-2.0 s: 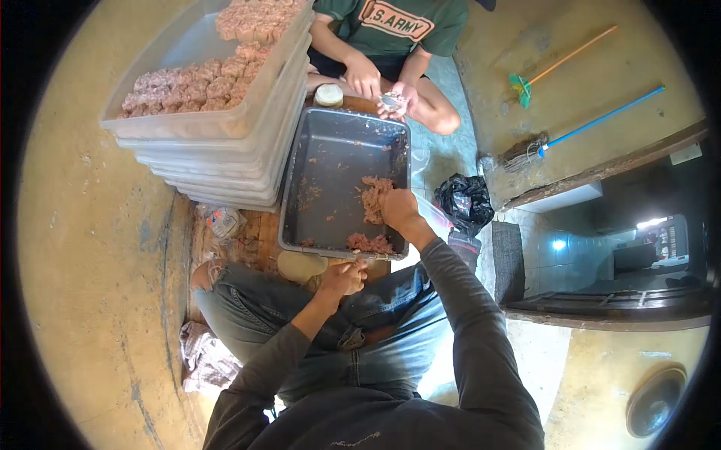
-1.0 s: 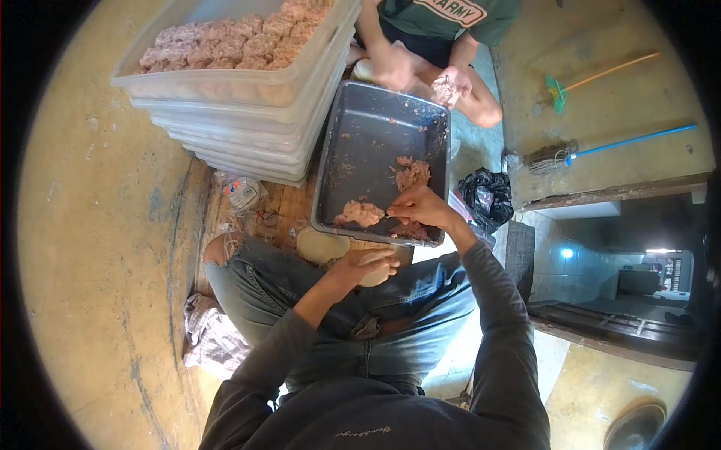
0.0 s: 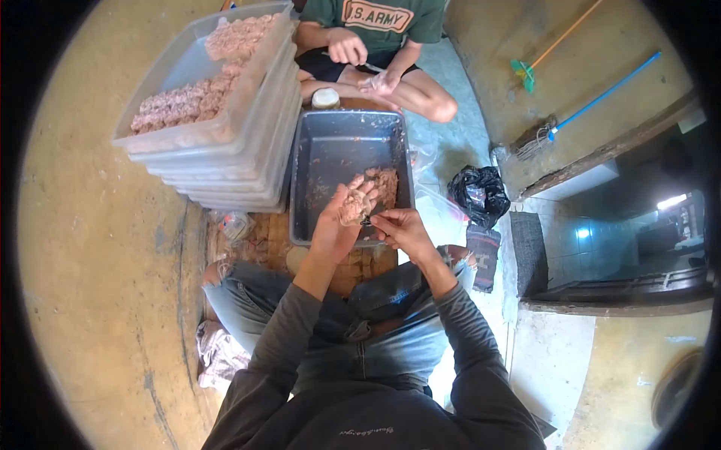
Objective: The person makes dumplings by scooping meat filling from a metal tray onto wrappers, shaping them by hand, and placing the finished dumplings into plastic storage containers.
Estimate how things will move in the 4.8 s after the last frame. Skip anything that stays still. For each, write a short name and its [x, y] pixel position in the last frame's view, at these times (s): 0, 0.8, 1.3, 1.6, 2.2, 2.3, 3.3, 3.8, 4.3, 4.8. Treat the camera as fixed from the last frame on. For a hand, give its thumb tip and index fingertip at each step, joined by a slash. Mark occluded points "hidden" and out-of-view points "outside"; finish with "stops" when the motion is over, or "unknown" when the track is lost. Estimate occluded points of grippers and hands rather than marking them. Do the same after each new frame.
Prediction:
metal fork with black handle: [370, 219] [374, 228] [416, 253] [377, 245] [362, 244] [359, 248] [354, 256] [398, 263] [370, 275] [386, 269]
dumpling wrapper with meat filling: [355, 208] [349, 221] [336, 222] [357, 224] [338, 223] [343, 228] [332, 244] [283, 259] [331, 268] [330, 263]
left hand: [338, 187]/[361, 180] [350, 212]/[357, 192] [316, 198]/[344, 191] [339, 206]/[361, 195] [323, 209]/[343, 193] [325, 213]/[348, 198] [347, 260]/[339, 216] [325, 273]/[326, 245] [362, 271]/[352, 255] [349, 280]/[355, 257]
right hand: [374, 219]/[373, 227] [384, 240]/[387, 235] [422, 257]/[421, 260] [387, 255]/[389, 257] [372, 249]/[380, 255] [365, 255]/[371, 261] [367, 268]/[366, 274] [394, 273]/[389, 280] [380, 280]/[380, 281] [394, 282]/[394, 279]

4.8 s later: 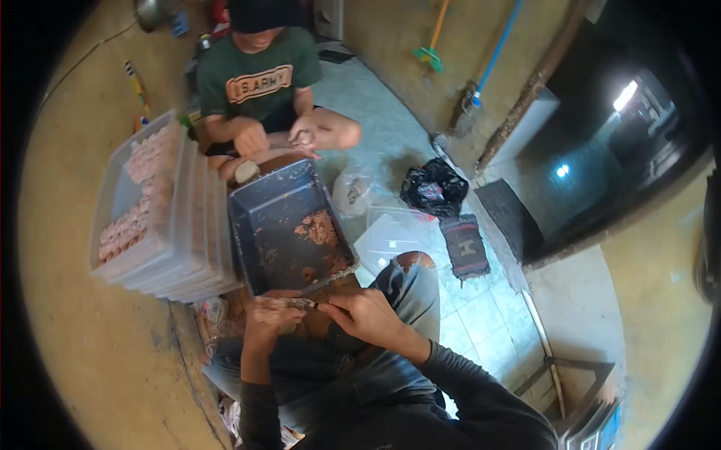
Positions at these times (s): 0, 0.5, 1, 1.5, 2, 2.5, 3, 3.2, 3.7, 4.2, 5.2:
metal fork with black handle: [312, 305] [295, 328] [295, 321] [317, 311] [318, 315] [310, 296] [363, 269] [323, 305] [296, 314] [296, 311] [345, 277]
dumpling wrapper with meat filling: [274, 315] [259, 329] [256, 316] [269, 316] [274, 299] [286, 293] [274, 296] [284, 297] [277, 303] [277, 301] [288, 304]
left hand: [295, 325]/[294, 303] [287, 335]/[279, 289] [283, 314]/[266, 304] [300, 319]/[298, 300] [301, 282]/[283, 288] [296, 285]/[283, 284] [295, 300]/[287, 285] [307, 300]/[299, 283] [296, 302]/[282, 300] [298, 303]/[285, 301] [298, 301]/[293, 284]
right hand: [323, 314]/[325, 311] [311, 331]/[311, 328] [306, 332]/[305, 331] [332, 318]/[338, 315] [330, 316]/[333, 318] [320, 297]/[321, 310] [381, 281]/[370, 270] [339, 306]/[340, 298] [308, 316]/[319, 314] [309, 314]/[318, 311] [370, 289]/[360, 280]

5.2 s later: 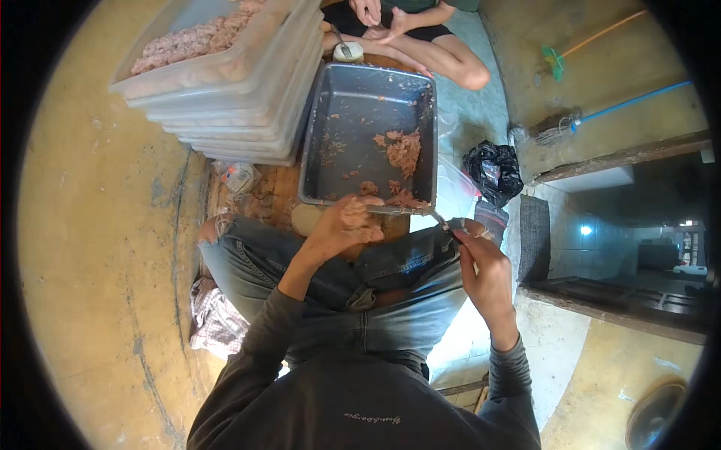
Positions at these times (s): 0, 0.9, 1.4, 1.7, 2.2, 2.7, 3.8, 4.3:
metal fork with black handle: [443, 223] [391, 245] [393, 261] [390, 258] [381, 269] [449, 232] [441, 205] hidden
dumpling wrapper with meat filling: [356, 216] [361, 222] [355, 234] [356, 239] [350, 244] [320, 193] hidden hidden
left hand: [373, 219]/[372, 197] [390, 241]/[377, 229] [386, 243]/[370, 234] [386, 250]/[385, 225] [375, 274]/[374, 249] [342, 223]/[335, 156] [238, 42]/[245, 24] [315, 241]/[314, 238]
right hand: [462, 249]/[458, 236] [414, 261]/[419, 254] [415, 272]/[417, 268] [413, 273]/[417, 267] [414, 284]/[419, 279] [459, 258]/[448, 263] [442, 212]/[446, 217] [395, 157]/[405, 162]

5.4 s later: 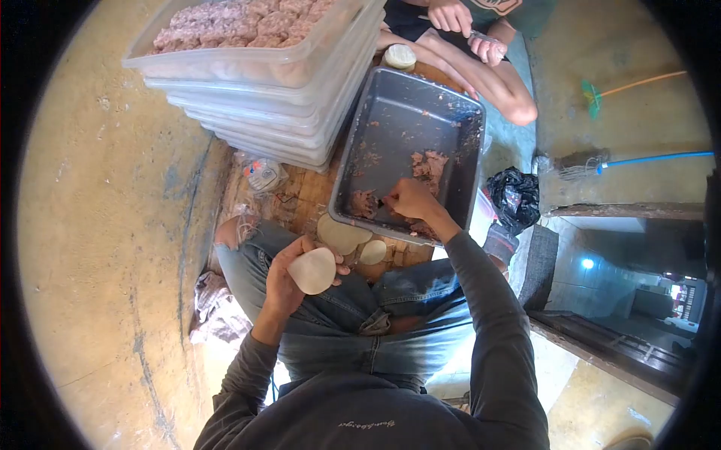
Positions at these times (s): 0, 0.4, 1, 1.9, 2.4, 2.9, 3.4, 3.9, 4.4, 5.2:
metal fork with black handle: [380, 201] [372, 195] [385, 246] [359, 206] [386, 258] [445, 267] [426, 266] [443, 264] [401, 283] [422, 304]
round dumpling wrapper: [312, 271] [325, 252] [341, 235] [297, 223] [344, 239] [368, 230] [394, 242] [371, 226] [375, 260] [405, 310]
left hand: [300, 250]/[316, 260] [319, 243]/[328, 238] [332, 227]/[347, 219] [282, 218]/[298, 209] [325, 237]/[348, 221] [387, 237]/[396, 218] [402, 242]/[407, 209] [377, 229]/[381, 206] [367, 250]/[384, 235] [436, 348]/[458, 302]
right hand: [387, 199]/[392, 201] [383, 197]/[387, 212] [396, 254]/[397, 256] [372, 212]/[377, 219] [410, 263]/[408, 263] [465, 283]/[471, 285] [434, 286]/[437, 285] [448, 278]/[443, 280] [417, 295]/[416, 294] [436, 317]/[432, 316]

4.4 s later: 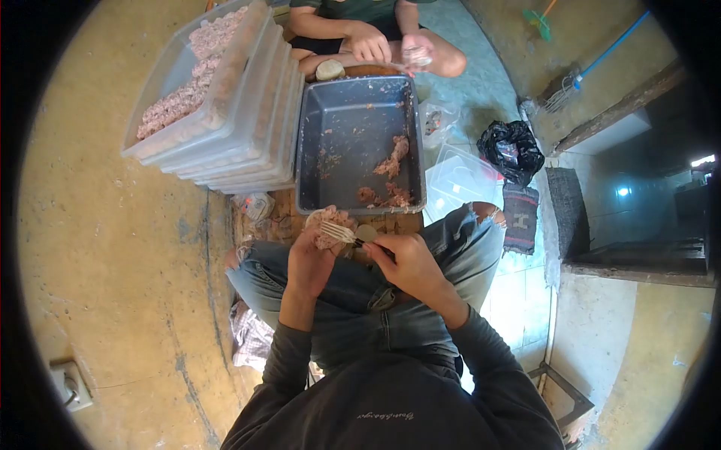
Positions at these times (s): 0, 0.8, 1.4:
metal fork with black handle: [354, 240] [371, 249] [352, 256]
round dumpling wrapper: [330, 228] [334, 248] [304, 248]
left hand: [316, 221]/[332, 207] [383, 281]/[386, 230] [342, 267]/[353, 206]
right hand: [371, 246]/[375, 247] [389, 258]/[388, 259] [381, 262]/[381, 256]

